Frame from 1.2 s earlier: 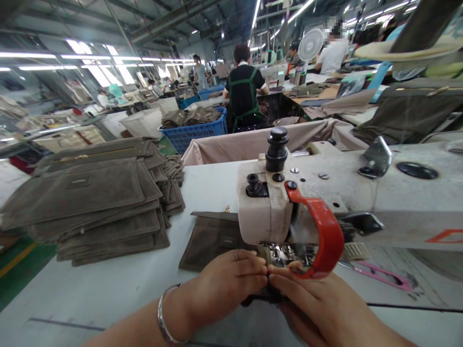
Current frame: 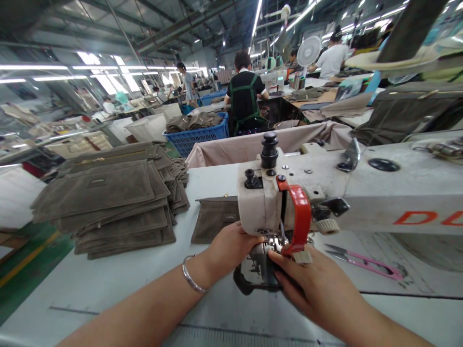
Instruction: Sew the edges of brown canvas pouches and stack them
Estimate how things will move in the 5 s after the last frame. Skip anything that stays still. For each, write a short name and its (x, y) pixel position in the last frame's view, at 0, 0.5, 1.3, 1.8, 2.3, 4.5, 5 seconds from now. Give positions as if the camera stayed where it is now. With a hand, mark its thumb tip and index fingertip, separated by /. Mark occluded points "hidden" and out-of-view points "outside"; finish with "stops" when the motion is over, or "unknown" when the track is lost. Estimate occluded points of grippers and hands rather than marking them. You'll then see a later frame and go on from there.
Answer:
brown canvas pouch: (223, 219) (252, 312) (259, 311) (251, 297) (242, 297) (242, 255) (237, 234)
left hand: (260, 238)/(268, 231) (265, 265)/(272, 266) (244, 283)/(270, 263) (239, 273)/(240, 246) unknown
right hand: (284, 271)/(270, 257) (288, 277)/(268, 266) (284, 307)/(274, 300) (290, 299)/(268, 284) (271, 290)/(266, 291) (290, 315)/(272, 301) (287, 278)/(270, 267)

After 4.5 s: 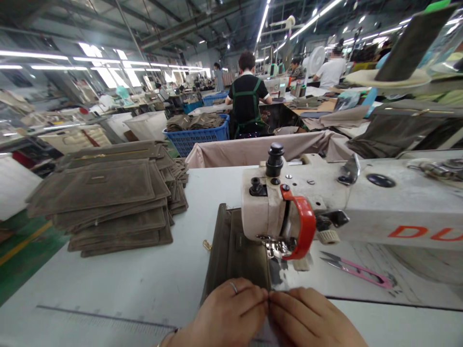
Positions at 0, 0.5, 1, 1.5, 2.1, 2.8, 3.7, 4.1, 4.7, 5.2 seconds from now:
brown canvas pouch: (239, 258) (235, 237) (231, 218) (221, 252) (224, 275) (223, 260) (223, 233) (222, 236) (221, 228) (220, 228)
left hand: (265, 310)/(271, 310) (262, 277)/(272, 275) (256, 252)/(262, 252) (260, 309)/(258, 275) (265, 326)/(267, 308) (269, 305)/(273, 285) (260, 270)/(265, 263) (262, 263)/(267, 265) (261, 251)/(265, 254) (259, 251)/(263, 254)
right hand: (285, 320)/(267, 306) (282, 283)/(266, 272) (280, 270)/(266, 259) (281, 276)/(265, 266) (290, 285)/(273, 282) (291, 286)/(265, 273) (287, 265)/(284, 266) (281, 268)/(267, 265) (279, 258)/(267, 254) (278, 256)/(268, 254)

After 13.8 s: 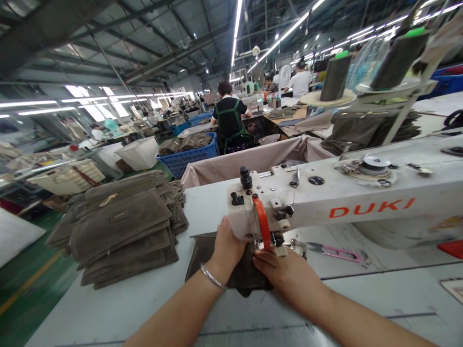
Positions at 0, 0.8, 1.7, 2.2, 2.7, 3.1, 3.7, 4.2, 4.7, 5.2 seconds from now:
brown canvas pouch: (239, 268) (227, 277) (225, 274) (223, 273) (224, 273) (220, 271) (222, 264) (223, 257) stops
left hand: (251, 232)/(251, 227) (253, 264)/(264, 256) (255, 264)/(266, 260) (258, 279)/(264, 259) (247, 287)/(263, 269) (249, 279)/(267, 268) (258, 282)/(269, 270) (261, 281)/(270, 277) (260, 275)/(267, 271) (262, 278)/(269, 280)
right hand: (264, 269)/(252, 264) (275, 279)/(257, 273) (274, 281)/(256, 275) (274, 283)/(256, 276) (285, 290)/(271, 285) (276, 304)/(263, 298) (274, 301)/(259, 293) (285, 293)/(268, 290) (287, 290)/(269, 286) (288, 291)/(270, 287)

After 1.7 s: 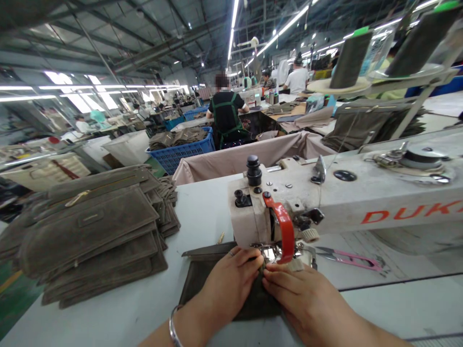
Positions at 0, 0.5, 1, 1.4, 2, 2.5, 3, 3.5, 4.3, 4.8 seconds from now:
brown canvas pouch: (221, 280) (219, 278) (223, 278) (221, 275) (218, 268) (223, 259) (224, 258) (222, 259) (222, 255) (218, 237)
left hand: (257, 272)/(270, 266) (261, 290)/(268, 265) (249, 301)/(267, 279) (252, 292)/(272, 278) (262, 293)/(274, 280) (266, 295)/(276, 289) (264, 287)/(272, 281) (267, 290)/(274, 291) (267, 293)/(272, 291) unknown
right hand: (280, 294)/(259, 286) (280, 296)/(259, 288) (295, 305)/(278, 299) (283, 322)/(269, 315) (282, 318)/(263, 309) (295, 309)/(274, 305) (296, 305)/(275, 300) (298, 306)/(277, 302) (302, 307)/(270, 293) (286, 282)/(265, 262)

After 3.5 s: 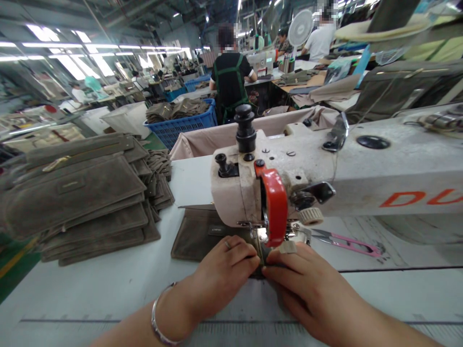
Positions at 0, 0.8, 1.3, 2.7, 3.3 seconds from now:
brown canvas pouch: (212, 234) (213, 230) (210, 213) (237, 309) (232, 275)
right hand: (285, 283)/(264, 278) (289, 284)/(258, 269) (276, 260)/(257, 240) (273, 264)/(258, 254) (315, 264)/(276, 257)

